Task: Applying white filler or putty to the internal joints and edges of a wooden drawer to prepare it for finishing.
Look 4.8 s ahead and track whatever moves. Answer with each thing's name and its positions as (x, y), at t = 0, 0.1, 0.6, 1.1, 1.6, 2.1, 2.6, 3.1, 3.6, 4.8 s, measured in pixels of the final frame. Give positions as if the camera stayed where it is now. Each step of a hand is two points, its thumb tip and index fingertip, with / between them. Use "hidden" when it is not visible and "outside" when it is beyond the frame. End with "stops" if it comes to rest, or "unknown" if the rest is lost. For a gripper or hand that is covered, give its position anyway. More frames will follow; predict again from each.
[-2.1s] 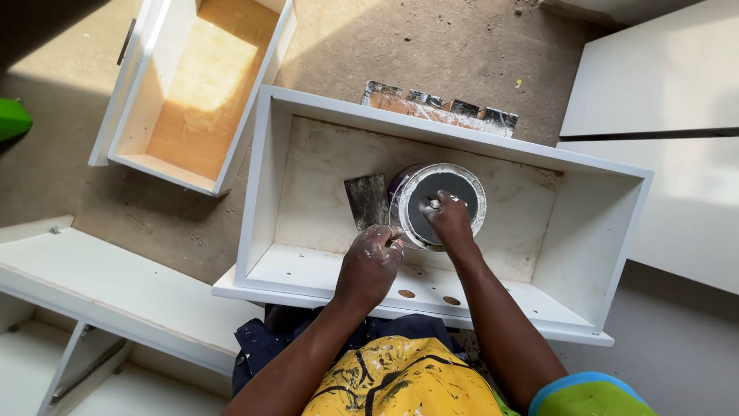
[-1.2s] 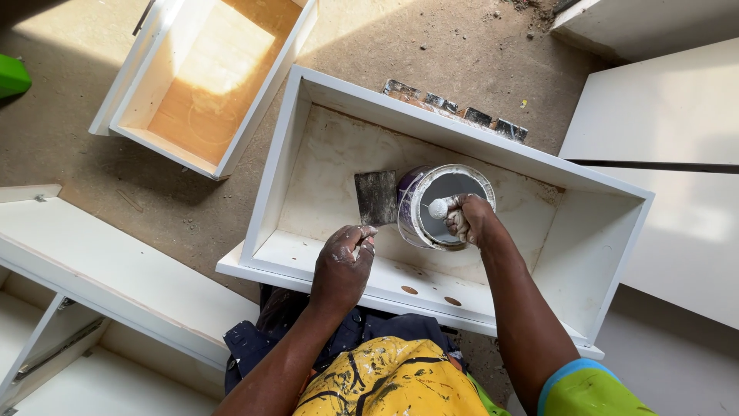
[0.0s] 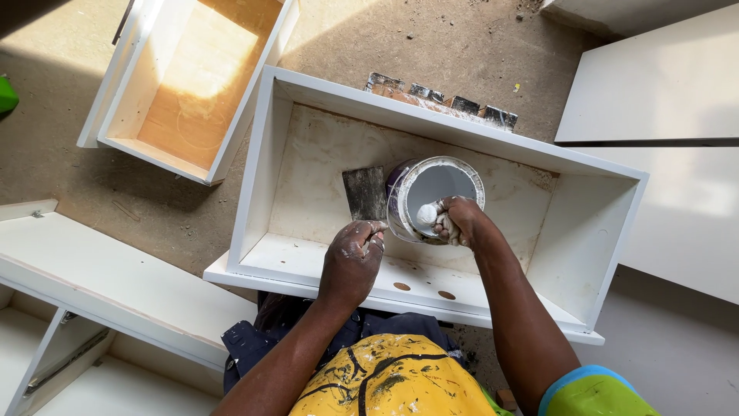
white wadded cloth applicator: (433, 216) (428, 215) (438, 211) (500, 165) (504, 136) (389, 113) (560, 138) (324, 78) (496, 134) (564, 163)
left hand: (375, 236)/(384, 232) (378, 236)/(388, 232) (386, 234)/(396, 231) (388, 236)/(393, 226) (394, 233)/(398, 224) (392, 227)/(398, 218) (384, 231)/(390, 223) (316, 224)/(324, 214) (277, 213)/(286, 206) (446, 254)/(449, 246)
right hand: (444, 209)/(438, 214) (438, 208)/(435, 213) (446, 208)/(439, 208) (507, 164)/(508, 149) (497, 138)/(502, 136) (393, 109)/(397, 106) (565, 132)/(570, 132) (333, 76)/(328, 75) (498, 133)/(502, 126) (568, 163)/(570, 161)

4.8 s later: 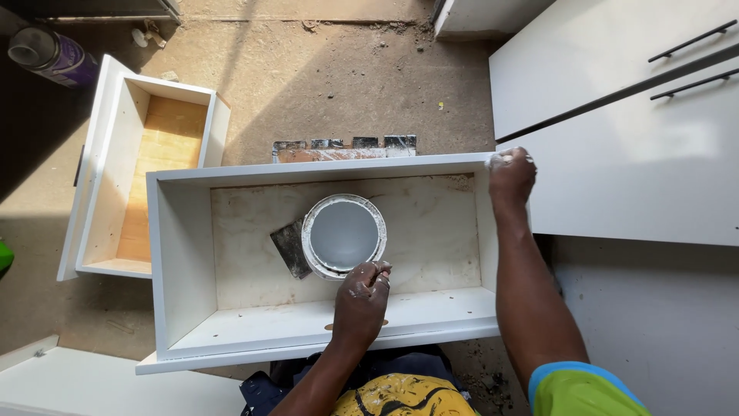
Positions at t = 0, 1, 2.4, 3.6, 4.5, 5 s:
white wadded cloth applicator: (498, 159) (449, 170) (440, 238) (377, 240) (362, 257) (393, 306)
left hand: (384, 280)/(388, 271) (375, 283)/(378, 272) (382, 293)/(389, 284) (308, 305)/(313, 290) (327, 351)/(333, 336) (328, 410)/(335, 388)
right hand: (501, 159)/(504, 156) (454, 165)/(453, 163) (441, 250)/(437, 234) (384, 232)/(381, 237) (361, 237)/(363, 248) (393, 290)/(387, 298)

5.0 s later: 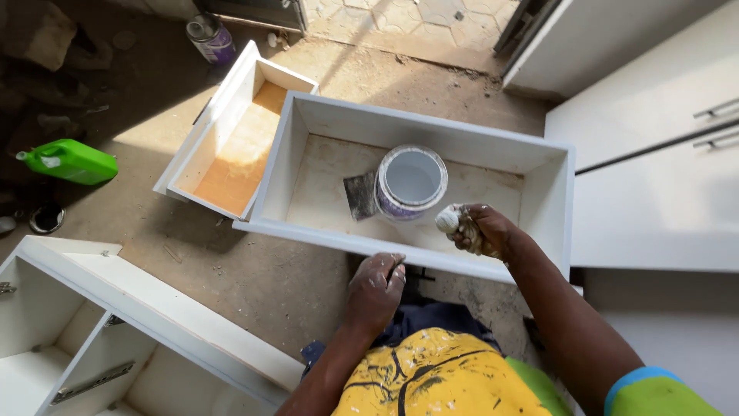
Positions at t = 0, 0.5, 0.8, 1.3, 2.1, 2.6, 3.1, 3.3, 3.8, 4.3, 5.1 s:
white wadded cloth applicator: (454, 223) (485, 272) (563, 265) (628, 252) (613, 265) (581, 245) (587, 225) (599, 172) (580, 230) (615, 126) (611, 284)
left hand: (398, 264)/(403, 256) (407, 300)/(413, 286) (471, 291)/(475, 278) (573, 266)/(561, 252) (587, 309)/(558, 289) (584, 314)/(560, 299) (602, 297)/(580, 276) (604, 292)/(584, 272) (596, 279)/(575, 265) (595, 272)/(573, 260) (574, 298)/(561, 283)
right hand: (458, 207)/(450, 215) (493, 274)/(489, 265) (572, 263)/(567, 252) (634, 245)/(622, 239) (613, 265)/(604, 256) (585, 250)/(583, 245) (595, 230)/(592, 226) (600, 176)/(599, 174) (593, 238)/(587, 234) (610, 127)/(611, 125) (615, 290)/(604, 281)

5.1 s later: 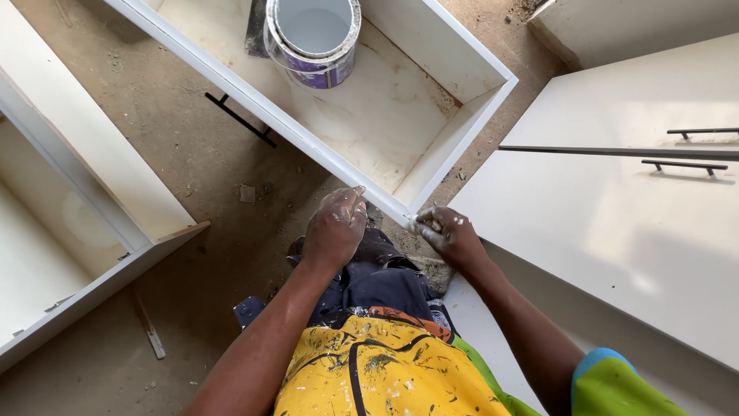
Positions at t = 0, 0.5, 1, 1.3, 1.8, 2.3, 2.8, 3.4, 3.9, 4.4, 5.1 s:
white wadded cloth applicator: (420, 225) (386, 202) (420, 217) (352, 146) (327, 33) (326, 35) (322, 42) (332, 36) (347, 81) (397, 240) (404, 234)
left hand: (360, 208)/(362, 192) (316, 220)/(324, 201) (309, 210)/(315, 193) (296, 182)/(305, 160) (269, 97)/(270, 69) (252, 85)/(251, 60) (254, 87)/(255, 68) (251, 91)/(254, 74) (267, 127)/(275, 104) (297, 221)/(306, 198) (379, 263)/(378, 246)
right hand: (419, 232)/(417, 221) (379, 199)/(382, 199) (411, 223)/(423, 213) (351, 157)/(357, 147) (332, 30)/(331, 32) (329, 37)/(334, 37) (325, 35)/(330, 45) (323, 31)/(329, 44) (349, 66)/(343, 70) (405, 233)/(402, 230) (411, 235)/(412, 229)

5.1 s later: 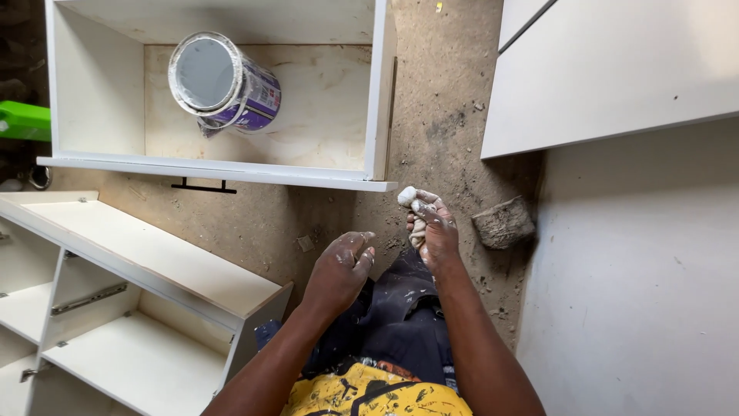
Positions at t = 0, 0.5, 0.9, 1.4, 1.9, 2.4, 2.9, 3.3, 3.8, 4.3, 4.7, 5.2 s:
white wadded cloth applicator: (411, 207) (418, 178) (421, 178) (416, 183) (420, 191) (426, 203) (426, 191) (392, 187) (434, 180) (311, 162) (256, 144) (265, 97)
left hand: (371, 250)/(371, 234) (402, 230)/(403, 223) (393, 232)/(391, 229) (402, 231)/(400, 227) (399, 232)/(397, 228) (394, 235)/(394, 229) (371, 245)/(374, 240) (335, 249)/(340, 240) (270, 250)/(277, 239) (214, 266)/(222, 253) (200, 248)/(205, 236) (195, 202)/(202, 190)
right hand: (417, 204)/(419, 198) (422, 178)/(423, 179) (425, 179)/(422, 177) (425, 196)/(435, 183) (428, 189)/(437, 190) (440, 201)/(433, 201) (429, 188)/(428, 194) (388, 190)/(389, 184) (437, 185)/(445, 176) (309, 162)/(311, 158) (257, 153)/(260, 142) (265, 99)/(270, 94)

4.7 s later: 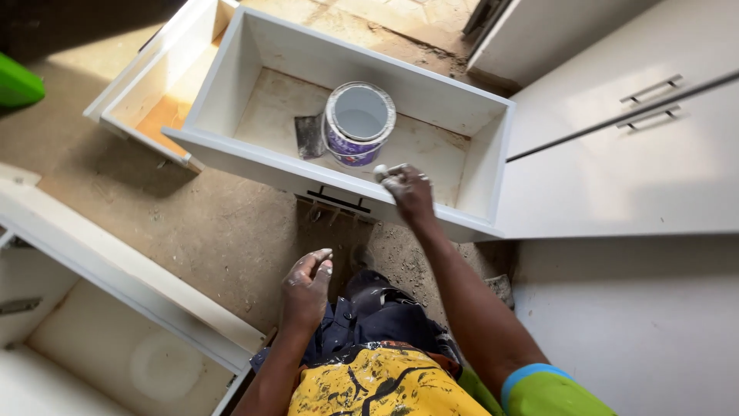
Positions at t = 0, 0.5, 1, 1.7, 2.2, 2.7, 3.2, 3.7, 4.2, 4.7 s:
white wadded cloth applicator: (383, 174) (372, 133) (370, 139) (370, 142) (382, 143) (370, 145) (341, 163) (352, 182) (352, 213) (377, 219)
left hand: (327, 264)/(330, 253) (347, 215)/(345, 204) (314, 220)/(311, 213) (312, 219)/(309, 211) (304, 225)/(301, 217) (298, 217)/(299, 212) (267, 207)/(271, 201) (252, 186)/(262, 182) (259, 154)/(273, 150) (258, 152)/(270, 152)
right hand: (385, 183)/(386, 174) (374, 136)/(376, 133) (373, 142)/(374, 141) (373, 133)/(372, 140) (370, 135)/(378, 144) (364, 141)/(371, 144) (342, 157)/(338, 156) (358, 170)/(353, 166) (359, 204)/(356, 199) (386, 217)/(389, 213)

